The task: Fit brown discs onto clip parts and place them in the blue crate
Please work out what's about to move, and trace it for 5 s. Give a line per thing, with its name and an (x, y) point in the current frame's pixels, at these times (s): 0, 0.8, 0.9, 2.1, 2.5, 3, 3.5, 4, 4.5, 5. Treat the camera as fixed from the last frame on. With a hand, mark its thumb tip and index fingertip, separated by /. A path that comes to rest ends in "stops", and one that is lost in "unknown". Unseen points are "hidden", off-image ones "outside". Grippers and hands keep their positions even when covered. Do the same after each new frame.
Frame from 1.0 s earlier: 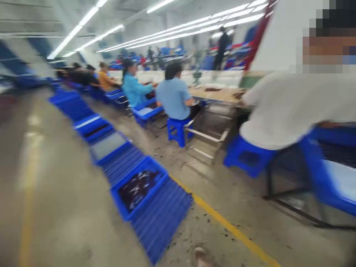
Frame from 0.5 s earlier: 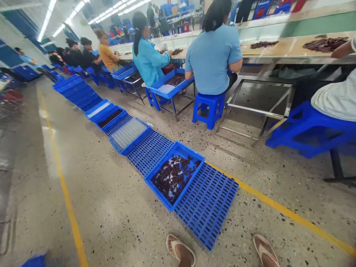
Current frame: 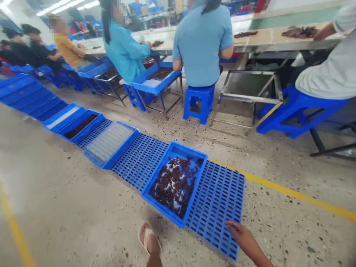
white liner sheet: (175, 180) (175, 180) (175, 180) (175, 180) (175, 174) (177, 173) (174, 177) (170, 187) (177, 173) (178, 169)
right hand: (228, 225)/(227, 227) (186, 170)/(189, 167) (184, 167)/(187, 164) (177, 179)/(180, 177) (179, 178)/(181, 178) (184, 172)/(185, 172) (180, 180)/(180, 179) (179, 195)/(177, 195) (191, 171)/(190, 167) (172, 179)/(173, 179)

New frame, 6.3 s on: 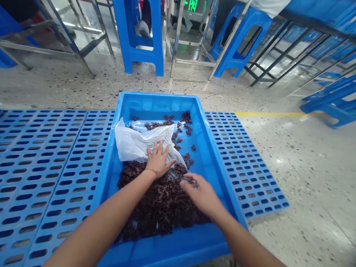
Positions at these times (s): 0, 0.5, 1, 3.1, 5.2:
bunch of brown clip parts: (164, 199) (156, 199) (154, 211) (160, 213) (154, 217)
left hand: (174, 159)/(168, 147) (141, 172)/(134, 168) (147, 181)/(142, 178) (148, 204)/(138, 201) (142, 194)/(154, 204)
right hand: (182, 183)/(184, 178) (178, 204)/(177, 197) (146, 186)/(144, 177) unknown

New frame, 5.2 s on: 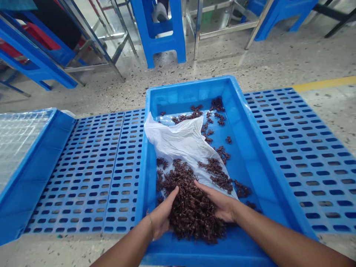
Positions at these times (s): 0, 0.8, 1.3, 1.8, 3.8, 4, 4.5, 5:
bunch of brown clip parts: (192, 209) (197, 210) (200, 196) (209, 193) hidden hidden hidden hidden
left hand: (179, 187)/(190, 197) (184, 182)/(195, 186) (187, 171)/(198, 177) (195, 163)/(212, 175) unknown
right hand: (194, 182)/(184, 195) (190, 184)/(184, 195) (193, 172)/(189, 177) (197, 167)/(192, 178) unknown

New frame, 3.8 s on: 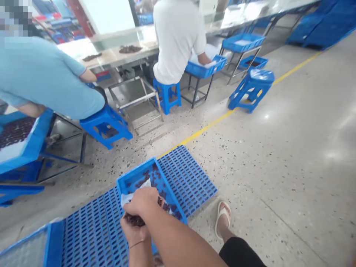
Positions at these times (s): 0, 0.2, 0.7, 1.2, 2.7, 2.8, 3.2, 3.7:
bunch of brown clip parts: (136, 217) (175, 182) (275, 108) (286, 46) (234, 10) (232, 9) (228, 6) (219, 9)
left hand: (135, 205)/(137, 193) (171, 171)/(172, 161) (268, 100)/(274, 94) (284, 33)/(293, 28) (229, 7)/(232, 1) (228, 5)/(231, 2) (225, 3)/(228, 1) (217, 6)/(219, 5)

